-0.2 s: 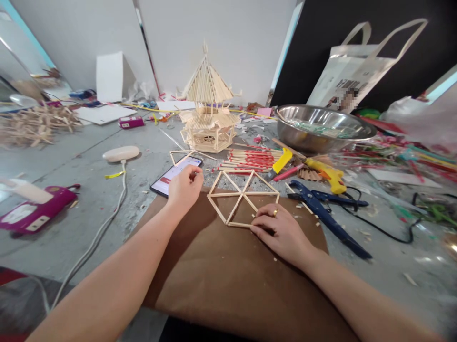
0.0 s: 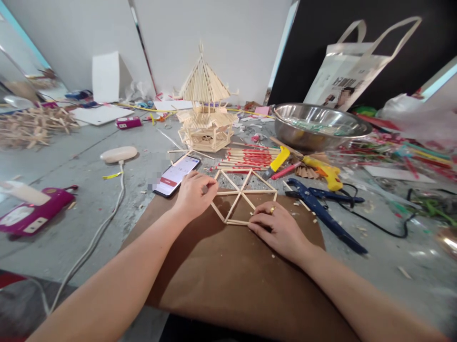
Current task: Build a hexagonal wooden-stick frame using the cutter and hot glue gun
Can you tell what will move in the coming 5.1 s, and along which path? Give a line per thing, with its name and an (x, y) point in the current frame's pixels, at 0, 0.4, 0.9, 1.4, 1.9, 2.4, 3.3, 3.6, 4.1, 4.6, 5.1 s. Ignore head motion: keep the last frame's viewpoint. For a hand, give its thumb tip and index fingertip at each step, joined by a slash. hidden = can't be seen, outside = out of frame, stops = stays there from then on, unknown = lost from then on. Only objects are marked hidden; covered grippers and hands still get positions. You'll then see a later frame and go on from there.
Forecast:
short wooden stick: (240, 222) (239, 222) (239, 223) (240, 223) (249, 224) (250, 224) (250, 224) (250, 223) (247, 220) (265, 200) (263, 199)
left hand: (214, 184)/(216, 187) (216, 187)/(218, 191) (235, 213)/(234, 208) (238, 228)/(234, 223) (239, 224)/(231, 224) (239, 225)/(231, 224) (239, 224)/(231, 223) (239, 224)/(232, 224) (225, 190)/(229, 190) (258, 196)/(258, 202) (261, 184)/(263, 185)
right hand: (252, 223)/(250, 225) (252, 224)/(249, 225) (252, 224)/(248, 224) (251, 224)/(249, 224) (265, 229)/(260, 225) (271, 228)/(268, 227) (273, 225)/(273, 230) (272, 224)/(273, 229) (275, 224)/(272, 226) (277, 212)/(277, 213) (272, 215)/(274, 218)

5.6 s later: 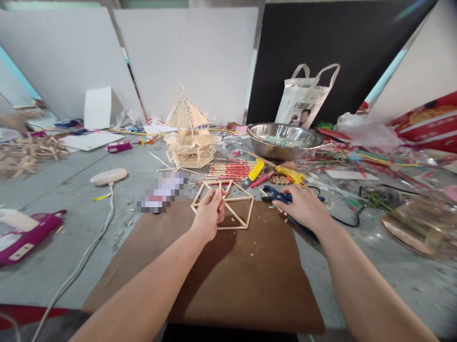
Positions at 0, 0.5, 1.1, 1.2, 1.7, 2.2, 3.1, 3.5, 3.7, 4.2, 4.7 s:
short wooden stick: (221, 191) (225, 190) (230, 198) (230, 196) (235, 208) (236, 201) (236, 209) (236, 210) (236, 210) (233, 212) (237, 211)
blue plier-style cutter: (283, 199) (283, 193) (301, 178) (301, 178) (295, 191) (267, 203) (257, 210) stops
left hand: (223, 189)/(226, 195) (228, 193)/(233, 197) (234, 199)/(236, 196) (233, 199)/(232, 190) (245, 210)/(238, 221) (236, 204)/(238, 210) (240, 211)/(246, 212) (240, 211)/(247, 210) (240, 211)/(246, 210) (239, 211)/(241, 215) (246, 212)/(253, 215)
right hand: (274, 202)/(281, 198) (287, 202)/(292, 198) (288, 196)/(285, 187) (287, 200)/(283, 187) (288, 209)/(266, 191) (271, 215)/(263, 193) (260, 222)/(254, 202) (263, 222)/(254, 204) (263, 223)/(255, 207) (263, 225)/(255, 209) (262, 224)/(253, 204)

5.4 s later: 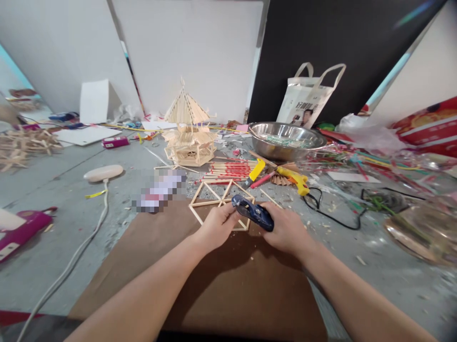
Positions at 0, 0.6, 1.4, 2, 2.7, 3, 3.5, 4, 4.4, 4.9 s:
left hand: (243, 212)/(247, 215) (249, 214)/(247, 225) (239, 212)/(242, 215) (248, 216)/(244, 231) (239, 212)/(243, 214) (245, 212)/(250, 217) (247, 215)/(244, 225) (239, 212)/(241, 218) (248, 215)/(253, 222) (247, 217)/(246, 231)

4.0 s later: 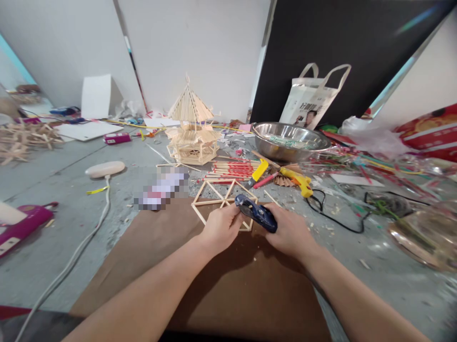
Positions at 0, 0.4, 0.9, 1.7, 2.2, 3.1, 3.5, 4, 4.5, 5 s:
short wooden stick: (238, 214) (241, 214) (243, 218) (241, 214) (243, 219) (238, 212) (240, 204) (238, 219) (240, 220) (231, 226)
blue plier-style cutter: (258, 213) (261, 214) (262, 219) (262, 214) (262, 219) (259, 213) (281, 191) (278, 197) (285, 211) (285, 211)
left hand: (243, 213)/(244, 219) (253, 216)/(257, 223) (252, 218)/(250, 232) (253, 215)/(256, 221) (254, 219)/(251, 233) (245, 213)/(245, 221) (242, 208)/(242, 214) (241, 221)/(240, 222) (239, 215)/(234, 222) (232, 210)/(228, 215)
right hand: (265, 227)/(260, 211) (266, 228)/(257, 205) (264, 231)/(258, 215) (265, 228)/(258, 206) (263, 232)/(258, 216) (264, 227)/(263, 214) (274, 200)/(289, 192) (265, 209)/(263, 200) (247, 226)/(245, 228) (250, 227)/(248, 229)

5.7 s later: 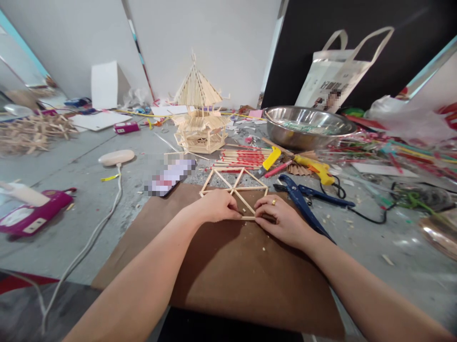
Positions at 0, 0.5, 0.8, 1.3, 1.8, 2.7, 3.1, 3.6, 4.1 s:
short wooden stick: (247, 218) (247, 218) (248, 218) (248, 219) (243, 216) (253, 188) (252, 192) (250, 191) (246, 184)
left hand: (241, 217)/(235, 217) (238, 218)/(235, 218) (238, 217)/(235, 218) (238, 217)/(235, 218) (241, 209)/(229, 216) (241, 178)/(243, 176) (245, 182)/(245, 184) (240, 178)/(242, 181) (247, 187)/(253, 184)
right hand: (260, 217)/(257, 220) (260, 219)/(257, 220) (264, 219)/(261, 219) (263, 219)/(261, 221) (262, 218)/(262, 221) (269, 202)/(269, 203) (265, 206)/(265, 207) (270, 203)/(269, 200) (296, 208)/(306, 187)

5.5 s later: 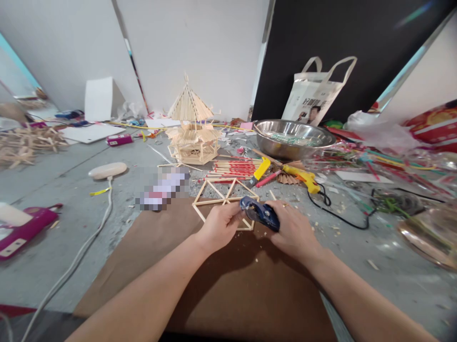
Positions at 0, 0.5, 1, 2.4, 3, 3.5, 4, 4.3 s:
left hand: (245, 212)/(252, 219) (248, 213)/(253, 216) (249, 212)/(252, 220) (251, 212)/(258, 211) (247, 210)/(252, 212) (254, 213)/(260, 220) (252, 212)/(258, 215) (248, 209)/(251, 213)
right hand: (269, 225)/(263, 208) (270, 226)/(263, 209) (271, 227)/(266, 211) (270, 225)/(264, 210) (269, 225)/(266, 213) (269, 226)/(264, 210) (272, 227)/(268, 217) (267, 224)/(263, 209)

